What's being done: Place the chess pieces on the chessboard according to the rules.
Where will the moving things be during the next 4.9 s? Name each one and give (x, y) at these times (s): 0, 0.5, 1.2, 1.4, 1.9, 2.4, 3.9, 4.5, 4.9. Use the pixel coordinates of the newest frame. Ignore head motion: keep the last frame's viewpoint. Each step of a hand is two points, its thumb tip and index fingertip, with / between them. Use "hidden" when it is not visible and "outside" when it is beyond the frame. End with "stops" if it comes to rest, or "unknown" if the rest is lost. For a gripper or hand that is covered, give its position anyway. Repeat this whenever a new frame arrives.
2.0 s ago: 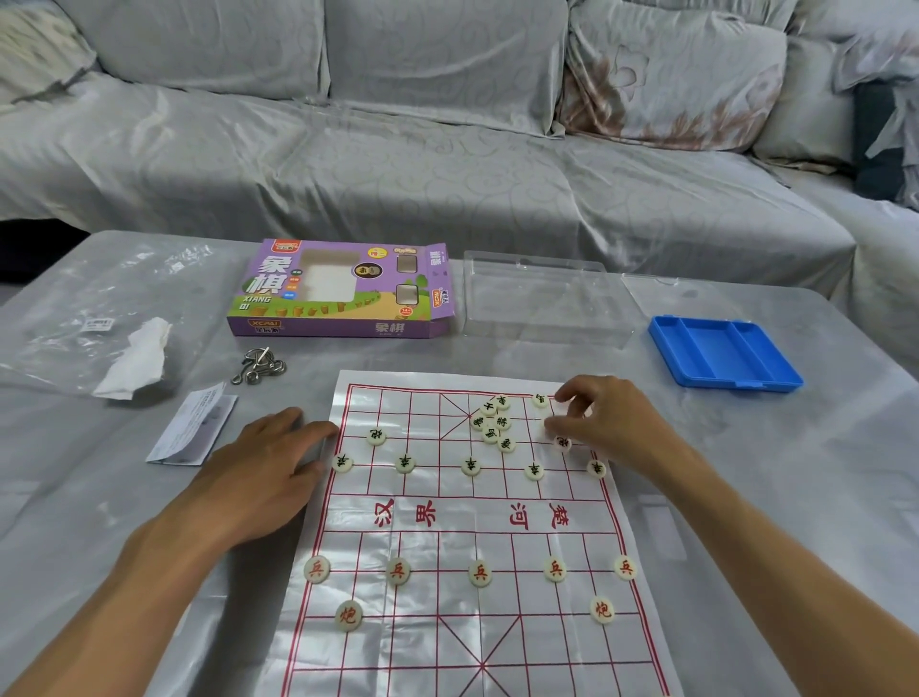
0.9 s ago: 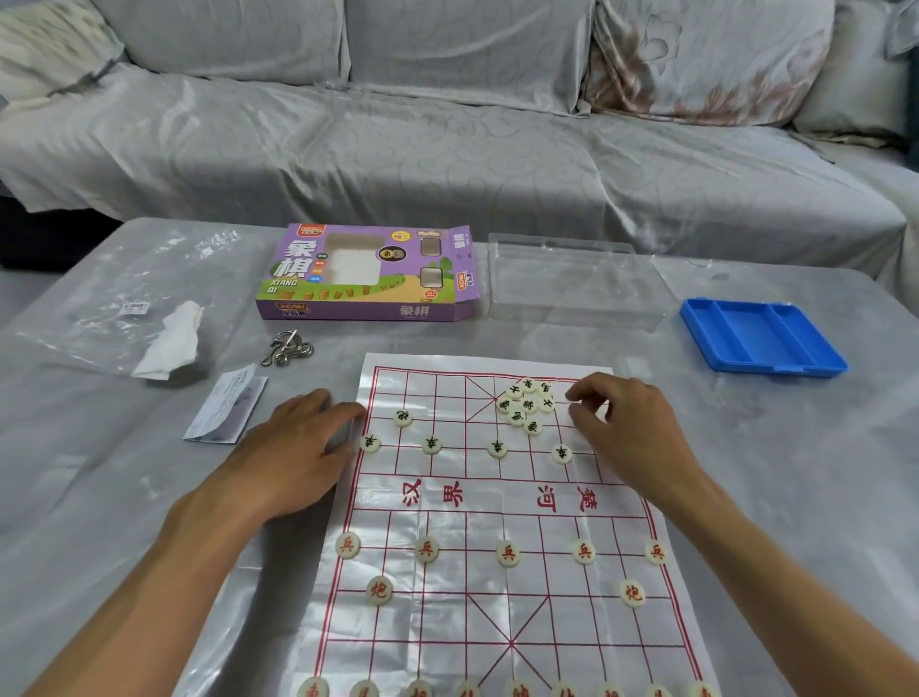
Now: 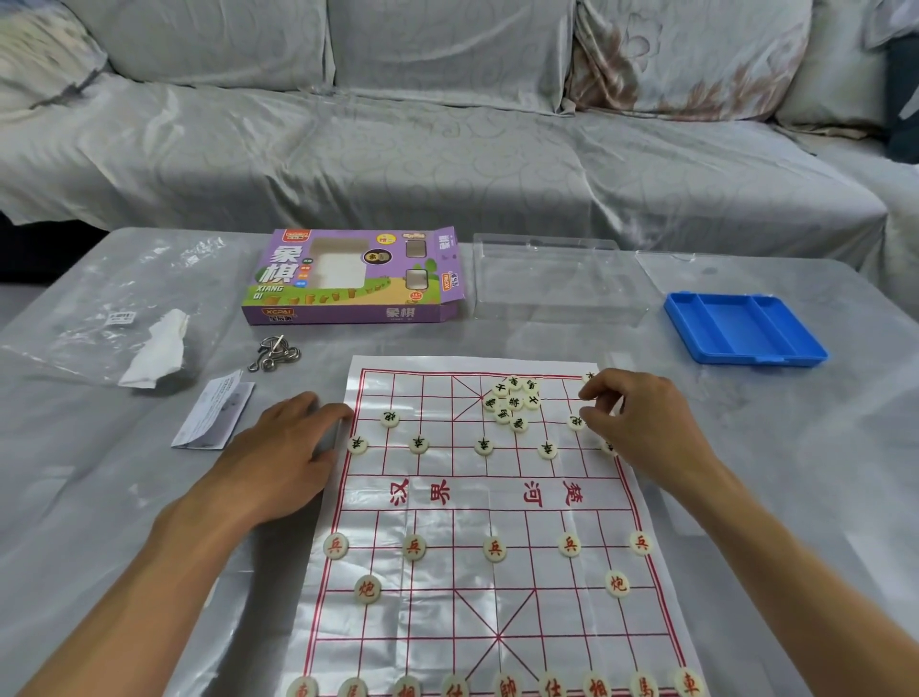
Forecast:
round black horse chess piece: (531, 385) (531, 385) (529, 385) (545, 375) (562, 376) hidden hidden hidden hidden
right hand: (578, 405)/(578, 394) (592, 351)/(581, 347) (527, 390)/(517, 381) (543, 375)/(534, 363) (565, 379)/(554, 364) (522, 381)/(507, 370) (534, 384)/(523, 387) (527, 388)/(520, 382) (529, 418)/(519, 403)

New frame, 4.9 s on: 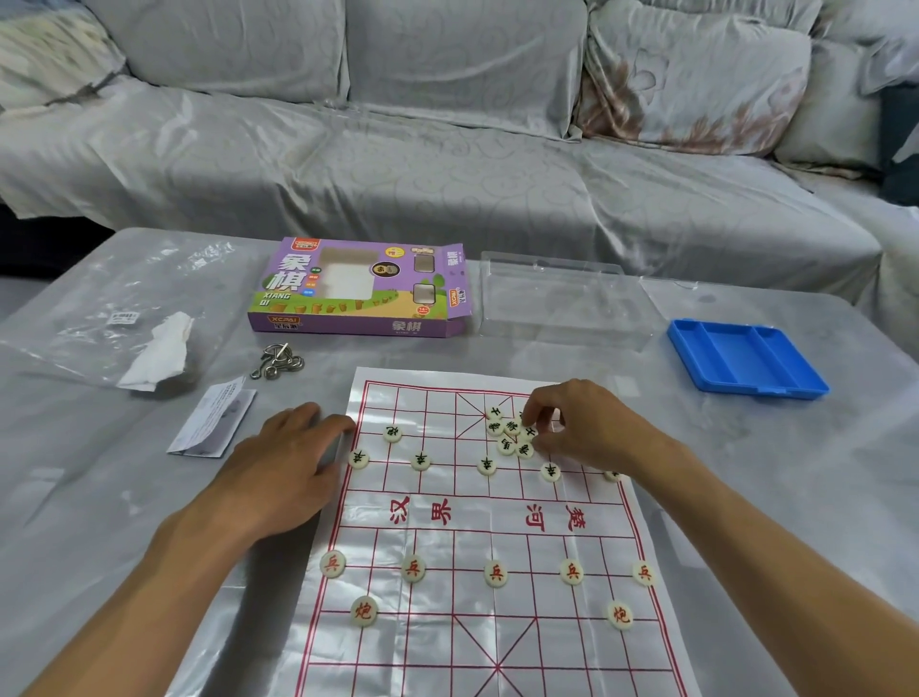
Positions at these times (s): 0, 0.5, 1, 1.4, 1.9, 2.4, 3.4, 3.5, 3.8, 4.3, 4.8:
round black advisor chess piece: (517, 417) (517, 417) (517, 417) hidden hidden hidden hidden hidden hidden (547, 431) (550, 434)
round black advisor chess piece: (495, 412) (495, 412) (495, 412) (495, 412) (495, 412) (478, 417) (476, 429) stops
right hand: (533, 439)/(524, 424) (529, 411)/(512, 405) (526, 395)/(499, 393) (515, 454)/(510, 414) (502, 447)/(493, 399) (508, 423)/(475, 401) (534, 406)/(513, 413) (533, 402)/(503, 399) (511, 404)/(484, 404) (546, 432)/(534, 420) (547, 438)/(540, 421)

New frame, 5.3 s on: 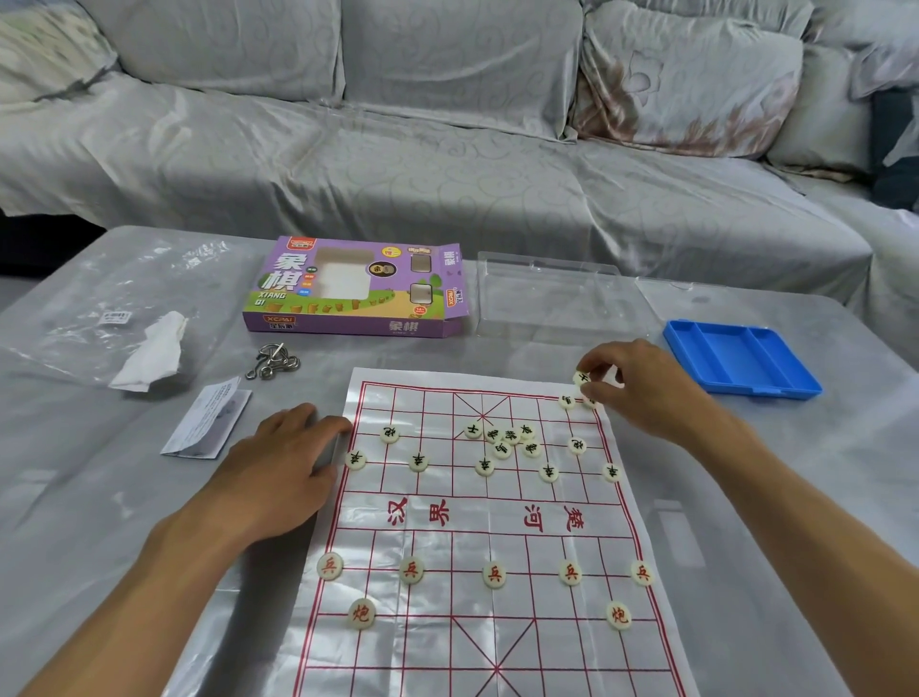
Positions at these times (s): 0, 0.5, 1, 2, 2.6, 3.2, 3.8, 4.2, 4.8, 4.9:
round black advisor chess piece: (583, 378) (514, 389) (534, 382) (509, 397) stops
round black elephant chess piece: (494, 434) (494, 434) (494, 434) (494, 434) (494, 434) (494, 434) (493, 425) (537, 392) stops
right hand: (576, 386)/(575, 373) (513, 389)/(507, 379) (535, 386)/(528, 375) (539, 428)/(531, 415) (546, 432)/(533, 424) (514, 437)/(491, 422) (481, 422)/(476, 408) (537, 402)/(525, 379) (535, 399)/(528, 372) (534, 399)/(529, 372)

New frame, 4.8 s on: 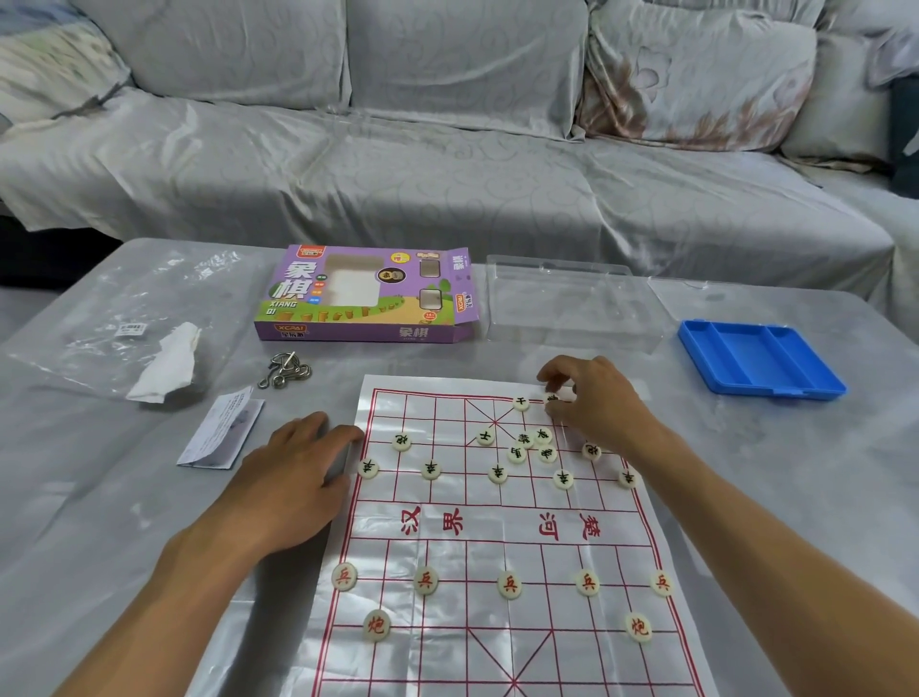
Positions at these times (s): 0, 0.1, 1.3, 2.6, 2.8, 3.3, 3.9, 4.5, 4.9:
round black general chess piece: (524, 438) (524, 438) (524, 438) (524, 438) (524, 438) (524, 433) (519, 426) (498, 399) (493, 398)
right hand: (547, 404)/(540, 376) (547, 404)/(541, 376) (552, 409)/(542, 378) (540, 426)/(531, 409) (534, 432)/(517, 422) (521, 427)/(505, 421) (512, 423)/(507, 411) (492, 395)/(493, 383) (488, 402)/(486, 390)

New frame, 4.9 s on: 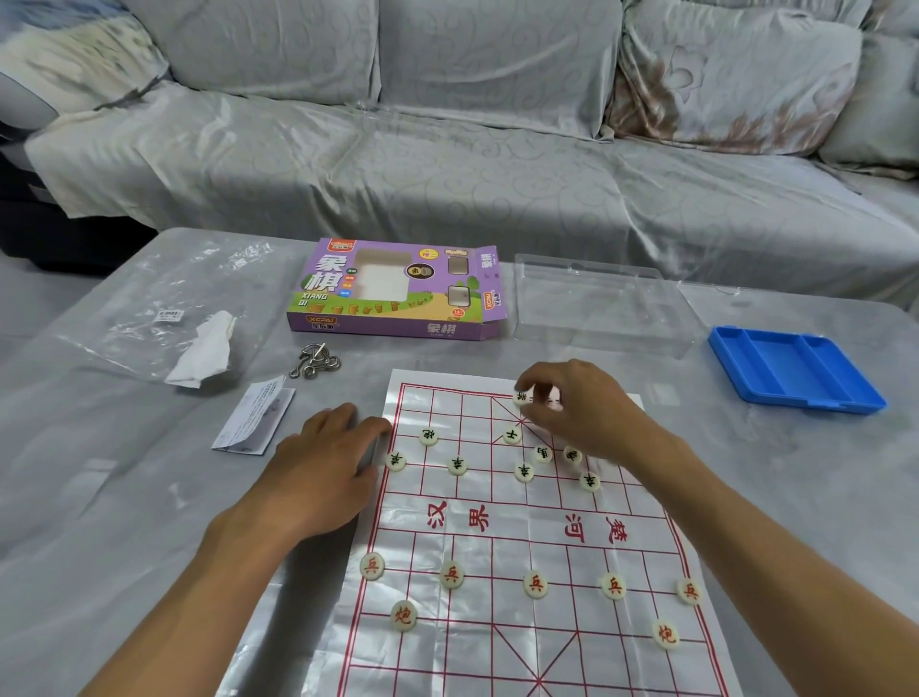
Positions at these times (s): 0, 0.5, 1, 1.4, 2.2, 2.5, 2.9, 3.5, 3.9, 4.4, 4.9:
round black advisor chess piece: (513, 435) (498, 430) (501, 423) (497, 393) stops
round black horse chess piece: (543, 454) (543, 454) (543, 454) (543, 454) (543, 454) (544, 448) (534, 438) (436, 384) stops
right hand: (517, 401)/(515, 388) (488, 427)/(499, 404) (493, 424)/(494, 415) (496, 393)/(488, 380) (548, 444)/(541, 424) (540, 449)/(535, 435) (530, 438)/(526, 426) (433, 386)/(436, 374) (446, 380)/(448, 363) (601, 437)/(581, 421) (562, 458)/(553, 441)

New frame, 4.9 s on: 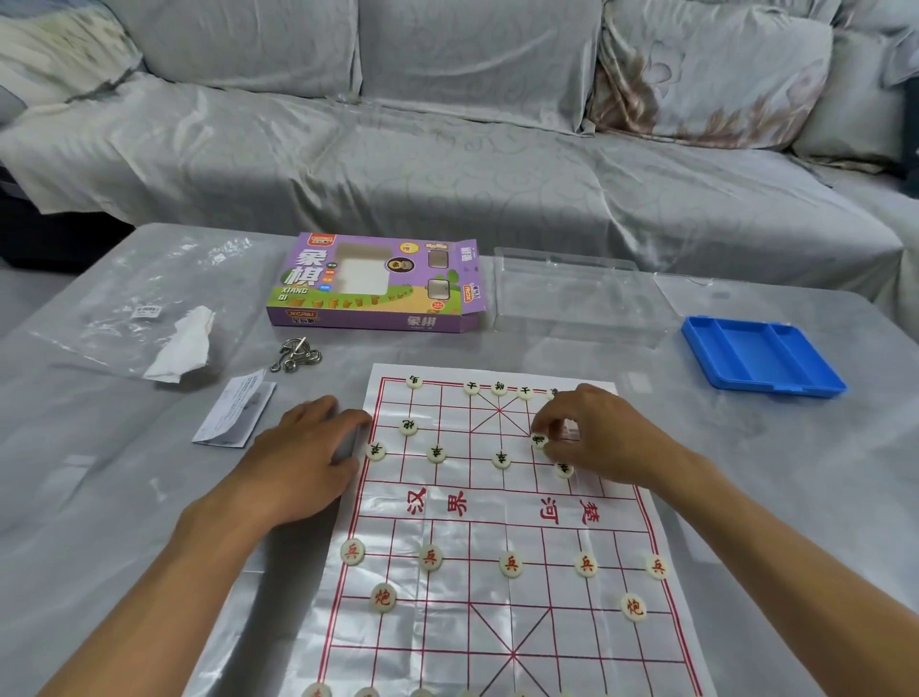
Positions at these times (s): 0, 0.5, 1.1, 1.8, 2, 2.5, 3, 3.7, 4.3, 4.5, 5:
round black elephant chess piece: (540, 438) (523, 434) (448, 377) (439, 384) stops
round black chariot chess piece: (547, 422) (547, 422) (547, 422) (547, 422) (547, 422) (547, 422) (548, 419) (391, 379) stops
left hand: (358, 446)/(373, 404) (359, 445)/(372, 402) (356, 443)/(371, 403) (354, 444)/(369, 406) (358, 445)/(373, 406) (358, 446)/(373, 406) (359, 445)/(374, 405) (357, 438)/(370, 405) (354, 440)/(367, 409) (357, 437)/(369, 405) (359, 457)/(361, 426)
right hand: (537, 444)/(529, 428) (520, 439)/(515, 425) (439, 378)/(442, 368) (543, 380)/(545, 369) (567, 401)/(563, 388) (582, 418)/(575, 401) (543, 416)/(539, 401) (386, 378)/(389, 365) (383, 381)/(382, 363) (388, 374)/(388, 346) (645, 489)/(633, 465)

